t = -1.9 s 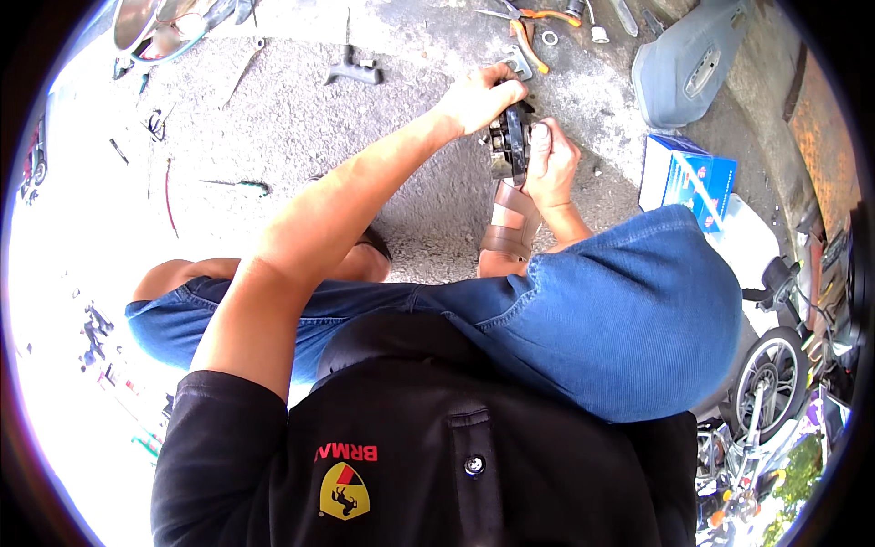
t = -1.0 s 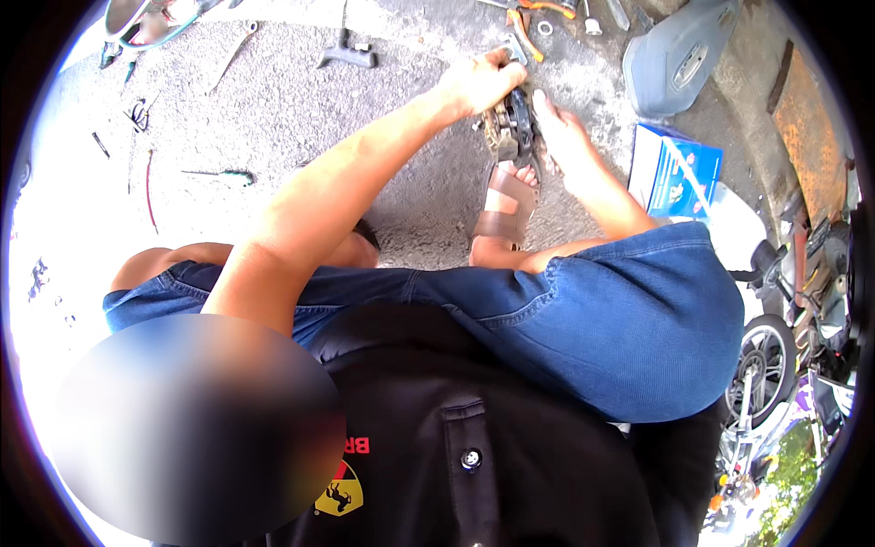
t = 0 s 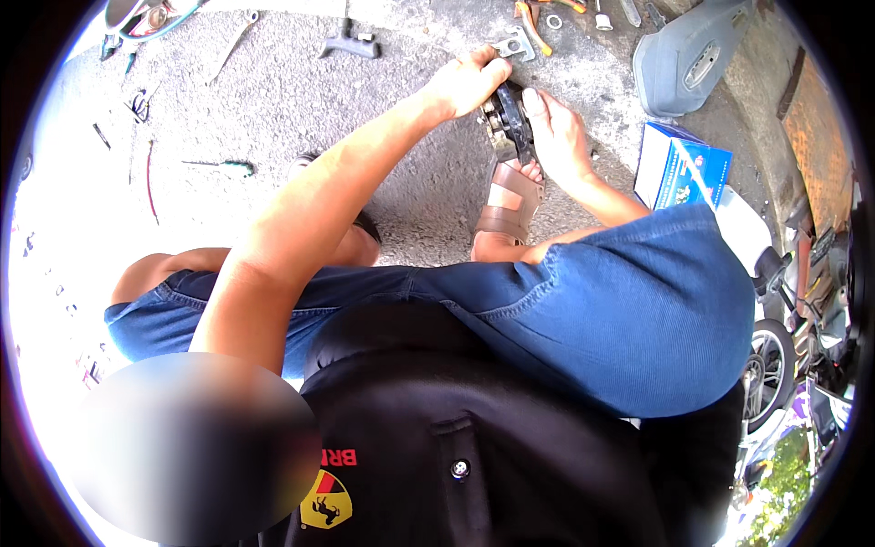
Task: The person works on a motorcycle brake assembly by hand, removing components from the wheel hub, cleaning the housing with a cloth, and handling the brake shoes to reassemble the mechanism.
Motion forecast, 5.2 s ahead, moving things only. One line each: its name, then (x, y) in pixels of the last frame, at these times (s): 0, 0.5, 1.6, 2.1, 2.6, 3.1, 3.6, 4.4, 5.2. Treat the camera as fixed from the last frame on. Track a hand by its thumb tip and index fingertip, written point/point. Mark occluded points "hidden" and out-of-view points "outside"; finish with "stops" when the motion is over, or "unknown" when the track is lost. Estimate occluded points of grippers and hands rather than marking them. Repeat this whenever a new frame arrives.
drum brake plate with brake shoes: (507, 122) (505, 119) (509, 124) (508, 121) (513, 118) (525, 109) stops
left hand: (509, 65)/(499, 60) (511, 58)/(499, 55) (510, 63)/(498, 58) (510, 65)/(498, 59) (517, 60)/(498, 53) (561, 63)/(535, 56) (562, 65)/(529, 61) (570, 62)/(541, 60) (568, 60)/(536, 64)
right hand: (530, 91)/(527, 107) (529, 82)/(518, 120) (536, 94)/(531, 111) (535, 104)/(534, 105) (536, 92)/(530, 115) (562, 82)/(559, 102) (569, 76)/(568, 107) (573, 80)/(574, 117) (580, 86)/(559, 97)

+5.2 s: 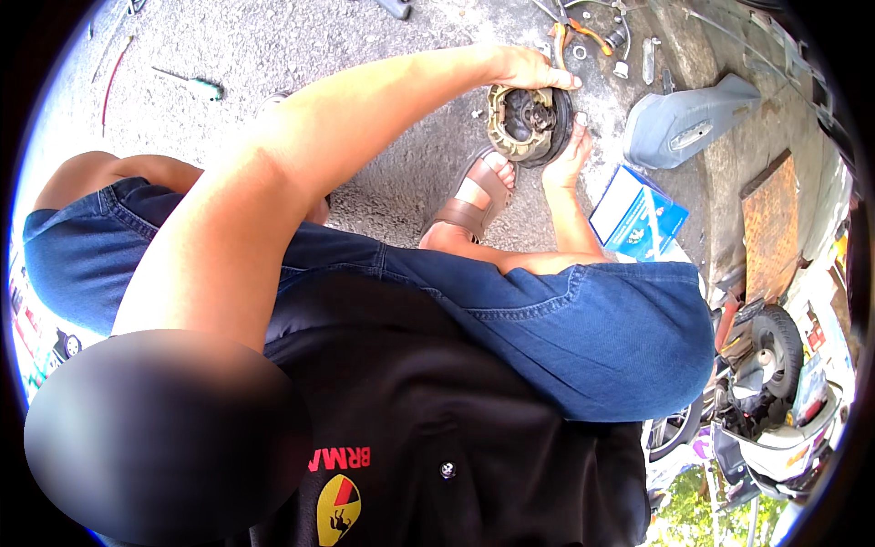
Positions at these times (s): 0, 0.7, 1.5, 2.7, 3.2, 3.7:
drum brake plate with brake shoes: (529, 122) (531, 121) (511, 118) (508, 115) (506, 120) (485, 114)
left hand: (588, 91)/(547, 83) (587, 91)/(549, 82) (556, 75)/(536, 73) (543, 71)/(531, 78) (533, 75)/(521, 75) (497, 77)/(493, 68)
right hand: (583, 116)/(555, 119) (588, 115)/(563, 122) (560, 109)/(544, 114) (553, 106)/(540, 111) (544, 106)/(533, 111) (529, 103)/(520, 99)

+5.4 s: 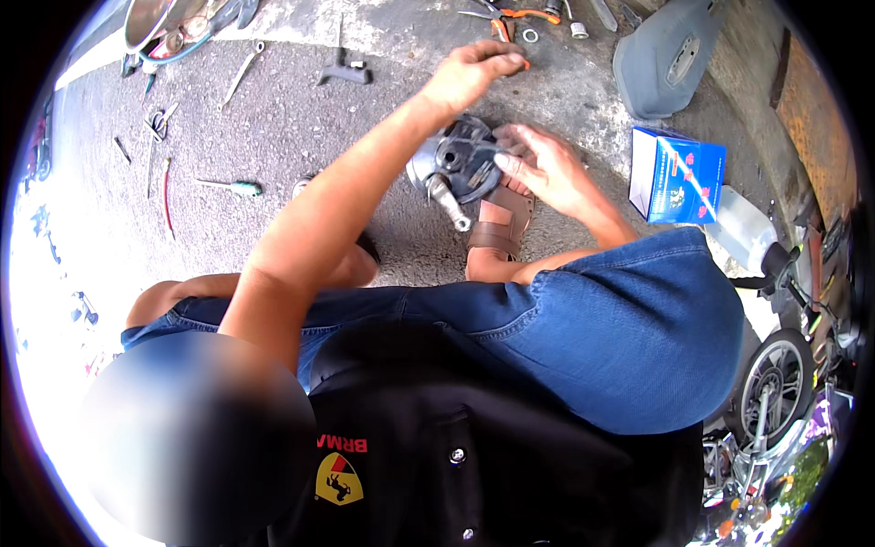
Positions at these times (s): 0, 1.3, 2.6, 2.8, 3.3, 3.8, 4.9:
drum brake plate with brake shoes: (457, 161) (466, 97) (252, 112) (269, 123) (276, 124) (275, 109) (258, 105)
left hand: (518, 60)/(518, 53) (404, 39)/(422, 42) (208, 70)/(243, 70) (224, 105)/(248, 102) (239, 101)/(269, 104) (228, 93)/(250, 96) (239, 113)/(231, 101)
right hand: (498, 159)/(501, 135) (498, 143)/(485, 147) (395, 77)/(413, 76) (384, 101)/(408, 87) (316, 114)/(325, 121) (304, 127)/(310, 126) (578, 42)/(584, 38)

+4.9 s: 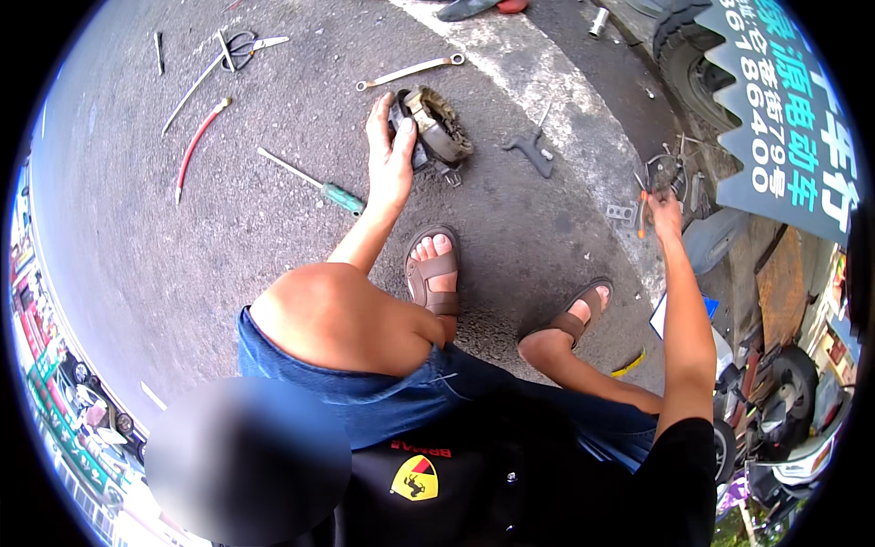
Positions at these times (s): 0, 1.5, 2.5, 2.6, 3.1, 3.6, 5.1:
drum brake plate with brake shoes: (432, 130) (419, 99) (462, 135) (461, 134) (452, 148) (439, 213) (443, 212)
piece of brown sandpaper: hidden hidden (484, 2) (486, 3) (490, 69) (457, 196) (464, 171)
left hand: (409, 124)/(389, 98) (411, 48)/(419, 56) (425, 53)/(428, 55) (423, 55)/(429, 57) (417, 78)/(428, 78) (422, 145)/(428, 145) (431, 167)/(424, 179)
right hand: (650, 196)/(653, 193) (502, 81)/(503, 97) (477, 0)/outside (480, 2)/outside (485, 61)/(489, 65) (449, 191)/(465, 189) (447, 167)/(463, 165)

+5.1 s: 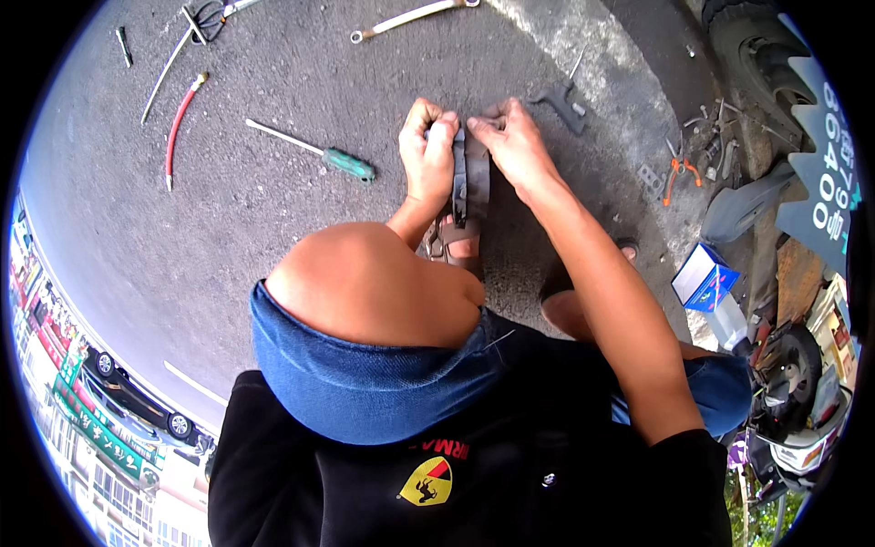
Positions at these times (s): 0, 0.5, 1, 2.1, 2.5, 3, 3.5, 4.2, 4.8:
drum brake plate with brake shoes: (468, 175) (459, 174) (458, 178) (467, 173) (445, 158) (453, 173) (445, 176) stops
piece of brown sandpaper: (489, 124) (508, 130) (481, 158) (508, 181) (477, 185) (476, 134) (477, 169) (514, 152) (473, 192)
left hand: (451, 123)/(444, 137) (435, 117)/(431, 133) (438, 119)/(433, 134) (434, 109)/(434, 130) (440, 79)/(431, 98) (435, 97)/(429, 123) (421, 102)/(416, 128) stops
right hand: (470, 121)/(488, 117) (507, 105)/(510, 108) (463, 153)/(483, 147) (502, 163)/(495, 154) (475, 171)/(487, 163) (463, 139)/(484, 127) (459, 173)/(481, 154) (505, 139)/(507, 135) (463, 184)/(486, 174)

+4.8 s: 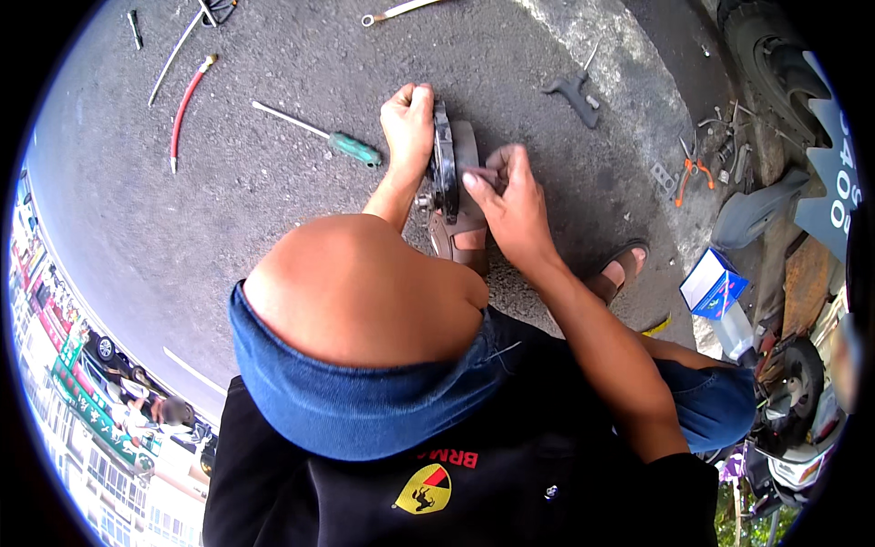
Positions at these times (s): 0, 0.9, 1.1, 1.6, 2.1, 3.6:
piece of brown sandpaper: (480, 181) (484, 110) (510, 109) (479, 171) (484, 174) (480, 183)
right hand: (469, 171)/(494, 162) (468, 109)/(483, 102) (509, 106)/(497, 96) (467, 179)/(488, 156) (465, 175)/(490, 162) (455, 186)/(480, 169)

